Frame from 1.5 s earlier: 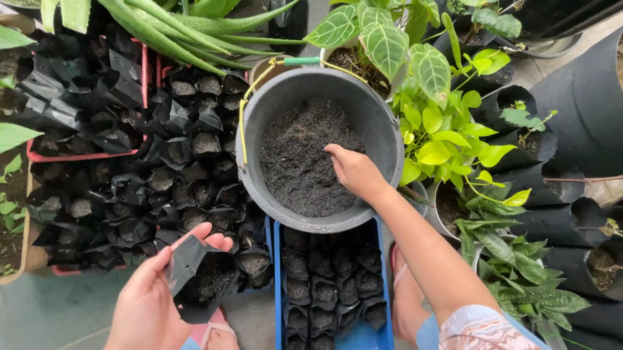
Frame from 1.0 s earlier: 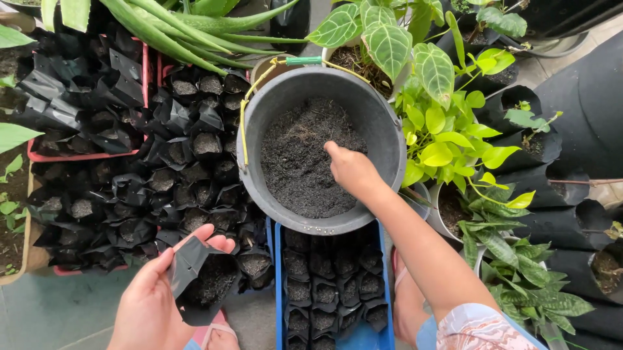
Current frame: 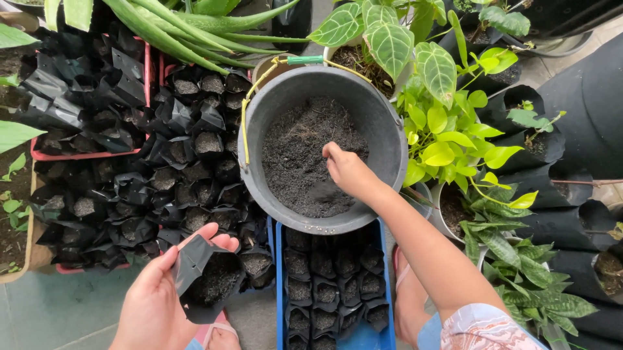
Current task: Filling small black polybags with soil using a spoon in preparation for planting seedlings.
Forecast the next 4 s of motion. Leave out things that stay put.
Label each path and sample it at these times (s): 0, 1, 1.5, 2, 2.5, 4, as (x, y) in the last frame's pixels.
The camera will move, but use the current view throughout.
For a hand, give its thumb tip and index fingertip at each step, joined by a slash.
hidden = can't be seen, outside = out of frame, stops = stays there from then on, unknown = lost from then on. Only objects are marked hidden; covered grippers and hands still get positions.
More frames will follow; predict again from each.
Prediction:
small black polybag: (208, 280) (208, 280) (209, 280) (211, 280) (210, 279) (233, 237)
metal spoon: hidden hidden (330, 167) hidden hidden (309, 157)
left hand: (176, 249)/(215, 229) (175, 250)/(215, 229) (175, 249)/(215, 229) (178, 249)/(218, 229) (178, 250)/(217, 230) (201, 227)/(232, 206)
right hand: (328, 161)/(326, 160) (346, 146)/(344, 145) (342, 143)/(336, 143) (318, 159)/(314, 163) (351, 158)/(347, 161) (324, 161)/(314, 155)

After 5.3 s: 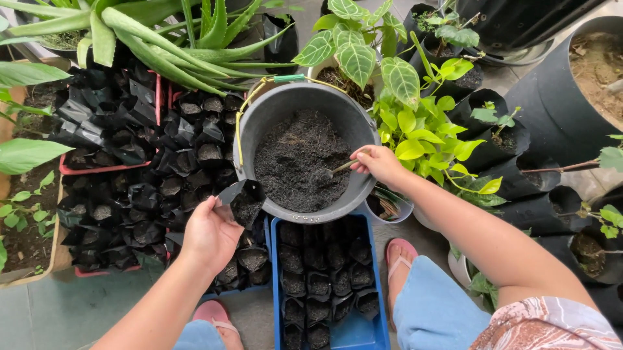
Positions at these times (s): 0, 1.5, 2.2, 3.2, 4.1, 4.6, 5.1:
small black polybag: (243, 203) (292, 197) (323, 228) (321, 289) (327, 281) (326, 287) (332, 295)
metal spoon: (336, 171) (307, 203) (361, 290) outside (354, 310) (345, 338) (375, 323)
left hand: (212, 199)/(222, 201) (269, 179)/(293, 177) (294, 213)/(324, 205) (294, 270)/(321, 256) (302, 268)/(326, 254) (307, 271)/(333, 259) (296, 280)/(320, 257)
right hand: (360, 154)/(351, 157) (326, 235)/(319, 228) (407, 320)/(361, 307) outside (364, 349)/(338, 335) outside (370, 296)/(374, 281)

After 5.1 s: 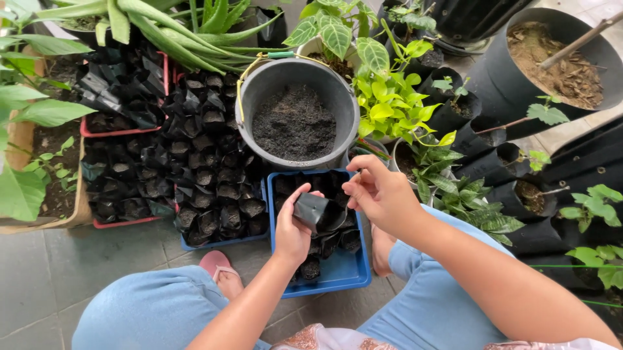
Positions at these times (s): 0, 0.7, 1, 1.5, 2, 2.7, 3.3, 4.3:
metal spoon: (349, 203) (339, 203) (328, 204) (321, 211) (321, 215) (330, 202) (341, 202) (343, 207)
left hand: (290, 200)/(308, 185) (297, 207)/(318, 196) (293, 208)/(315, 197) (296, 212)/(310, 207) (309, 207)/(329, 198) (311, 204)/(329, 201) (311, 206)/(331, 201) (297, 208)/(313, 197)
right hand: (345, 186)/(348, 172) (339, 192)/(343, 187) (337, 210)/(331, 206) (332, 262)/(314, 250) (340, 261)/(319, 251) (346, 203)/(353, 197) (362, 179)/(362, 165) (356, 230)/(347, 228)

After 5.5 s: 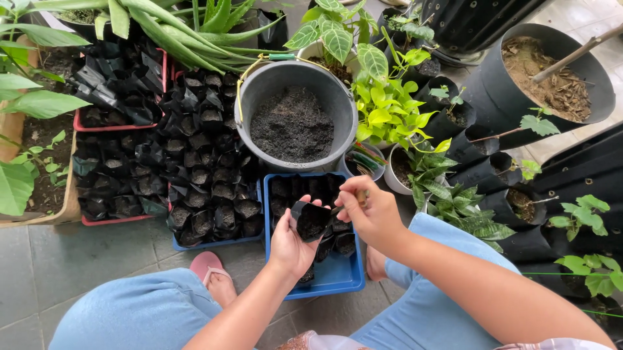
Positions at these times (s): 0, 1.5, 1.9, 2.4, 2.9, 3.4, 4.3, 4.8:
small black polybag: (310, 221) (311, 224) (311, 219) (311, 221) (314, 226) (313, 228) (301, 207) (307, 197)
metal spoon: (337, 209) (330, 214) (340, 200) (330, 205) (333, 216) (332, 220) (310, 206) (312, 189)
left hand: (288, 209)/(307, 196) (288, 209)/(307, 202) (294, 208)/(310, 207) (290, 206)/(315, 208) (287, 203)/(316, 209) (284, 204)/(310, 206) (282, 196)/(301, 187) (290, 196)/(301, 191)
right hand: (344, 194)/(342, 192) (334, 208)/(330, 205) (356, 183)/(351, 178) (345, 204)/(339, 201) (348, 223)/(337, 220) (353, 239)/(338, 237) (324, 233)/(309, 231) (323, 211)/(310, 209)

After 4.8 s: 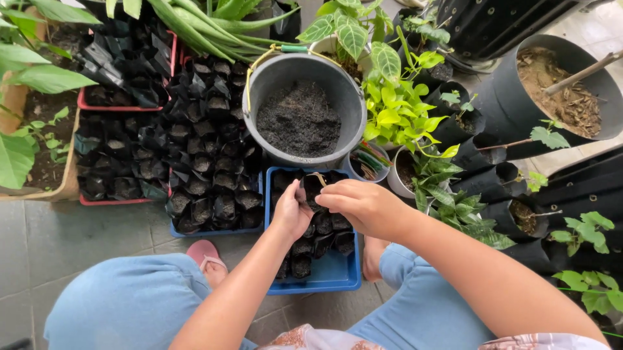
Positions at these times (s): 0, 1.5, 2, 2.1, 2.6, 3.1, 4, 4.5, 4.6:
small black polybag: (311, 191) (311, 208) (310, 199) (308, 200) (309, 203) (309, 203) (296, 192) (281, 186) (280, 186)
metal spoon: (321, 181) (344, 201) (328, 193) (326, 197) (329, 199) (333, 199) (322, 186) (338, 139) (339, 147)
left hand: (295, 187)/(305, 184) (293, 187)/(314, 183) (286, 184)/(309, 183) (284, 183)/(309, 183) (286, 179)/(315, 184) (298, 190)/(314, 190) (288, 183)/(295, 173) (272, 188)/(271, 179) (269, 186)/(270, 179)
right hand: (332, 204)/(318, 201) (346, 182)/(352, 190) (334, 201)/(332, 200) (331, 206)/(323, 204) (342, 198)/(344, 182) (348, 193)/(346, 174) (341, 186)/(333, 180) (348, 136)/(343, 134) (343, 140)/(340, 140)

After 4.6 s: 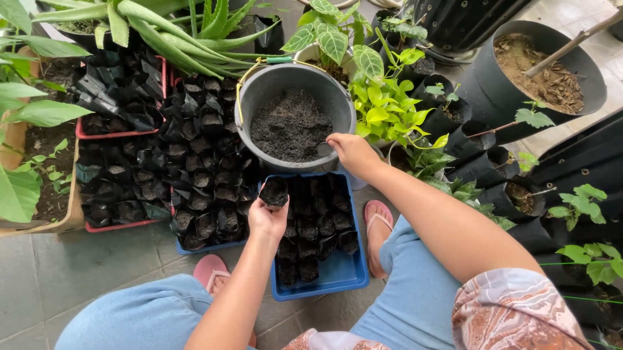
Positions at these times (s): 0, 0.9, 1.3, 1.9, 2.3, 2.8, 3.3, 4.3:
small black polybag: (274, 192) (321, 193) (338, 197) (344, 250) (334, 269) (326, 266) stops
left hand: (264, 194)/(265, 186) (299, 186)/(306, 182) (349, 202)/(337, 189) (343, 253)/(349, 247) (323, 272)/(325, 259) (311, 270)/(321, 252) (313, 219)/(321, 238) (293, 172)/(311, 169)
right hand: (329, 140)/(326, 140) (333, 179)/(328, 172) (349, 190)/(336, 182) (354, 209)/(343, 197) (354, 215)/(345, 202) (356, 214)/(347, 202) (360, 199)/(352, 183) (330, 184)/(312, 157)

